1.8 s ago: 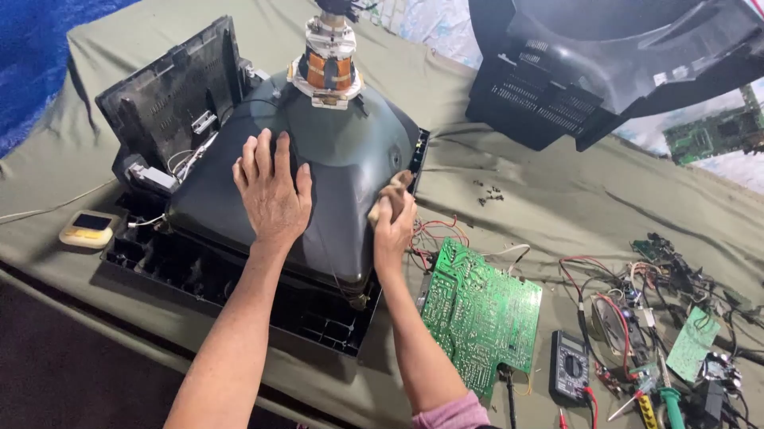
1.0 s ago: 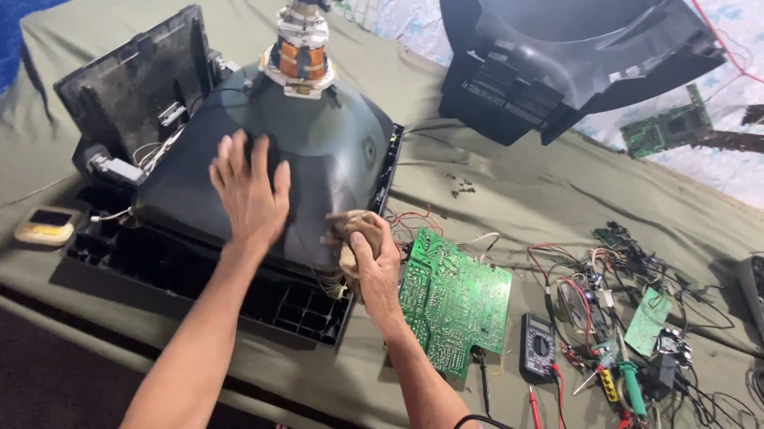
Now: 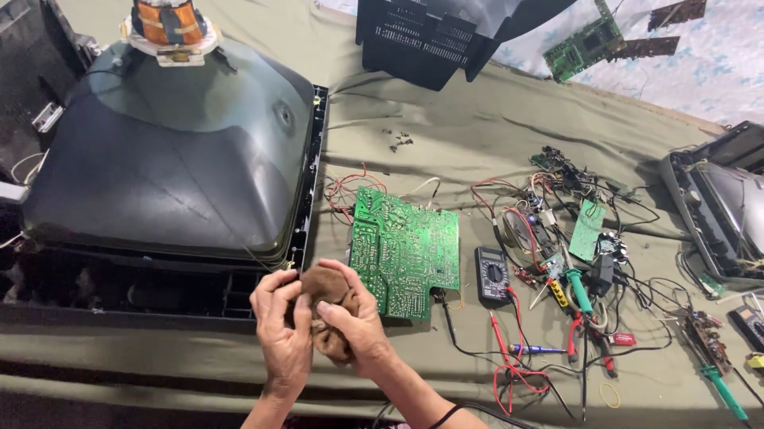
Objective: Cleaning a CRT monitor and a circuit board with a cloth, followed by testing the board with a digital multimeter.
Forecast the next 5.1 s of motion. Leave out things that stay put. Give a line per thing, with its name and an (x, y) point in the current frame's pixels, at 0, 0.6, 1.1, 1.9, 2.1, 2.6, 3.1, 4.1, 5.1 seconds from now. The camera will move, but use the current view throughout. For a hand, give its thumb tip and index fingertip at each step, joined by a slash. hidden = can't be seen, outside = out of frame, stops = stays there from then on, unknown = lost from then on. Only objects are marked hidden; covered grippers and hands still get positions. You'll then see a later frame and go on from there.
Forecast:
brown cleaning cloth: (326, 307) (409, 303) (433, 299) (445, 231) (439, 228) (441, 227) (443, 230) (453, 231) (431, 232)
left hand: (301, 296)/(306, 287) (382, 301)/(374, 299) (374, 273)/(376, 273) (348, 269)/(350, 247) stops
right hand: (323, 306)/(323, 265) (402, 300)/(402, 269) (426, 301)/(438, 274) (445, 237)/(442, 222) (441, 229)/(434, 220) (445, 234)/(439, 217) (445, 234)/(442, 219) (447, 242)/(444, 226) (430, 242)/(432, 233)

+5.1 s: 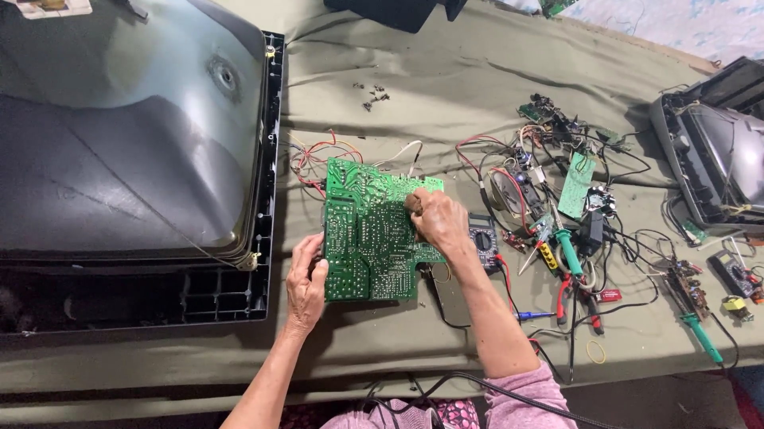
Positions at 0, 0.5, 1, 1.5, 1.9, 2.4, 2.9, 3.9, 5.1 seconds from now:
brown cleaning cloth: (415, 205) (421, 196) (410, 202) (453, 254) (435, 278) (410, 302) (410, 316) (418, 329) (417, 210)
left hand: (324, 259)/(324, 235) (324, 259)/(324, 235) (325, 259)/(325, 235) (325, 257)/(325, 235) (349, 276)/(336, 250) (387, 298)/(387, 298) (385, 299)/(389, 300) (403, 307)/(402, 307) (319, 264)/(321, 242)
right hand: (415, 215)/(417, 205) (422, 209)/(423, 200) (415, 213)/(411, 211) (442, 257)/(440, 238) (433, 270)/(432, 248) (412, 299)/(402, 277) (404, 323)/(393, 297) (408, 331)/(399, 277) (412, 214)/(414, 204)

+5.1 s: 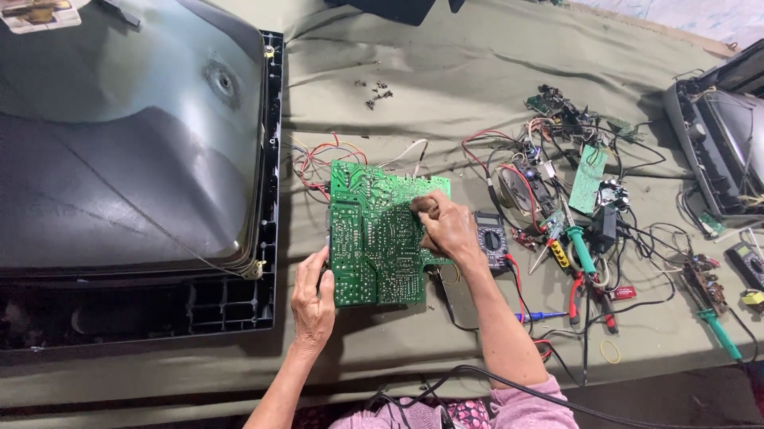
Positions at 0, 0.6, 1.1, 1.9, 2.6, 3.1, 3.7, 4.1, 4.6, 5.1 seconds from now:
brown cleaning cloth: (425, 212) (423, 216) (431, 214) (423, 207) (394, 203) (363, 181) (352, 176) (351, 187) (346, 175) (332, 188)
right hand: (420, 216)/(422, 206) (416, 225)/(419, 216) (418, 215)/(425, 208) (410, 207)/(415, 202) (394, 209)/(379, 188) (365, 189)/(359, 171) (356, 175)/(350, 173) (353, 188)/(350, 188) (353, 173)/(349, 176) (336, 195)/(336, 190)

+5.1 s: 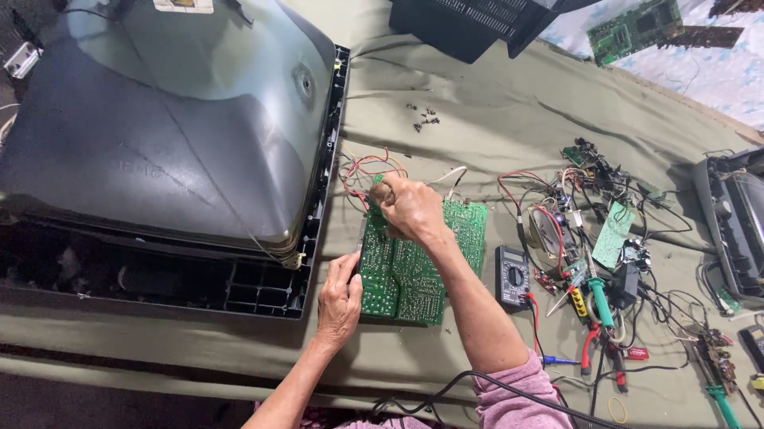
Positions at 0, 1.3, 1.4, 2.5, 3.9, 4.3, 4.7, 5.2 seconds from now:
brown cleaning cloth: (382, 195) (421, 210) (424, 219) (430, 339) (434, 368) (427, 376) (431, 390) (438, 372)
large green circuit board: (414, 251) (415, 251) (414, 251) (431, 245) stops
left hand: (355, 276)/(361, 253) (355, 276)/(361, 253) (355, 276)/(361, 254) (410, 345)/(410, 347) (435, 343)/(431, 327) (422, 328)/(424, 330) stops
right hand: (385, 202)/(385, 197) (418, 221)/(418, 201) (419, 228)/(419, 206) (436, 343)/(431, 325) (435, 335)/(434, 332) (426, 353)/(422, 307) (423, 367)/(408, 339) (430, 343)/(426, 332)

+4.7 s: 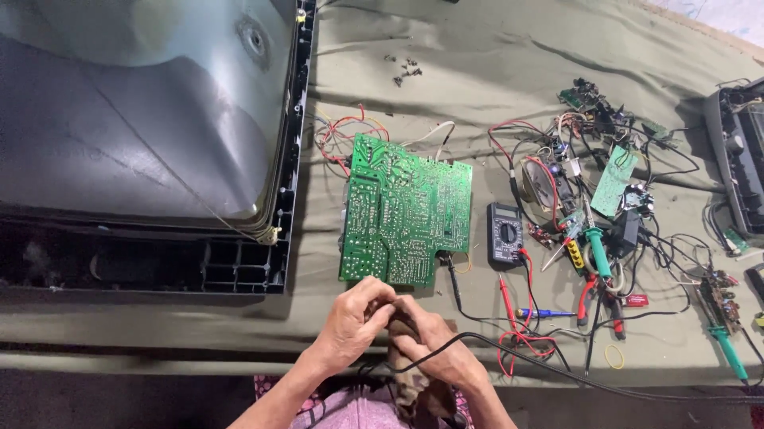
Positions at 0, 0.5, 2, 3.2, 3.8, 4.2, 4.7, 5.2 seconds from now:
brown cleaning cloth: (409, 360) (417, 341) (404, 200) (396, 198) (406, 203) (390, 205) (387, 205) (406, 220)
left hand: (393, 306)/(395, 304) (399, 303)/(397, 303) (331, 260)/(336, 236) stops
right hand: (401, 337)/(385, 310) (408, 312)/(404, 301) (378, 157)/(376, 158) (378, 149)/(374, 152) (394, 165)/(392, 158) (364, 168)/(365, 166) (362, 166)/(361, 180) (386, 171)/(391, 167)

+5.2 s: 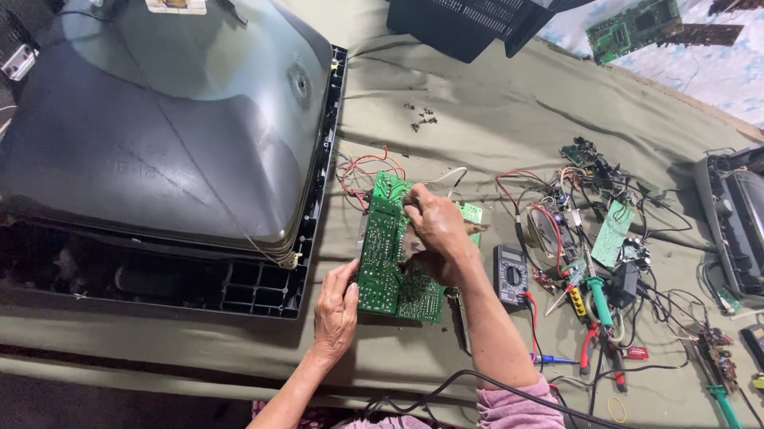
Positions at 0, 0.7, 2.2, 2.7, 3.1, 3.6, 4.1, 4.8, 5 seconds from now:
brown cleaning cloth: (423, 253) (414, 252) (419, 254) (405, 250) (402, 247) (459, 267) (447, 306) (439, 290) (432, 292)
right hand: (407, 205)/(411, 202) (399, 215)/(395, 217) (407, 222)/(401, 206) (389, 220)/(382, 205) (384, 220)/(379, 210) (455, 241)/(460, 220) (447, 281)/(451, 270) (434, 263)/(441, 256) (424, 268)/(432, 258)

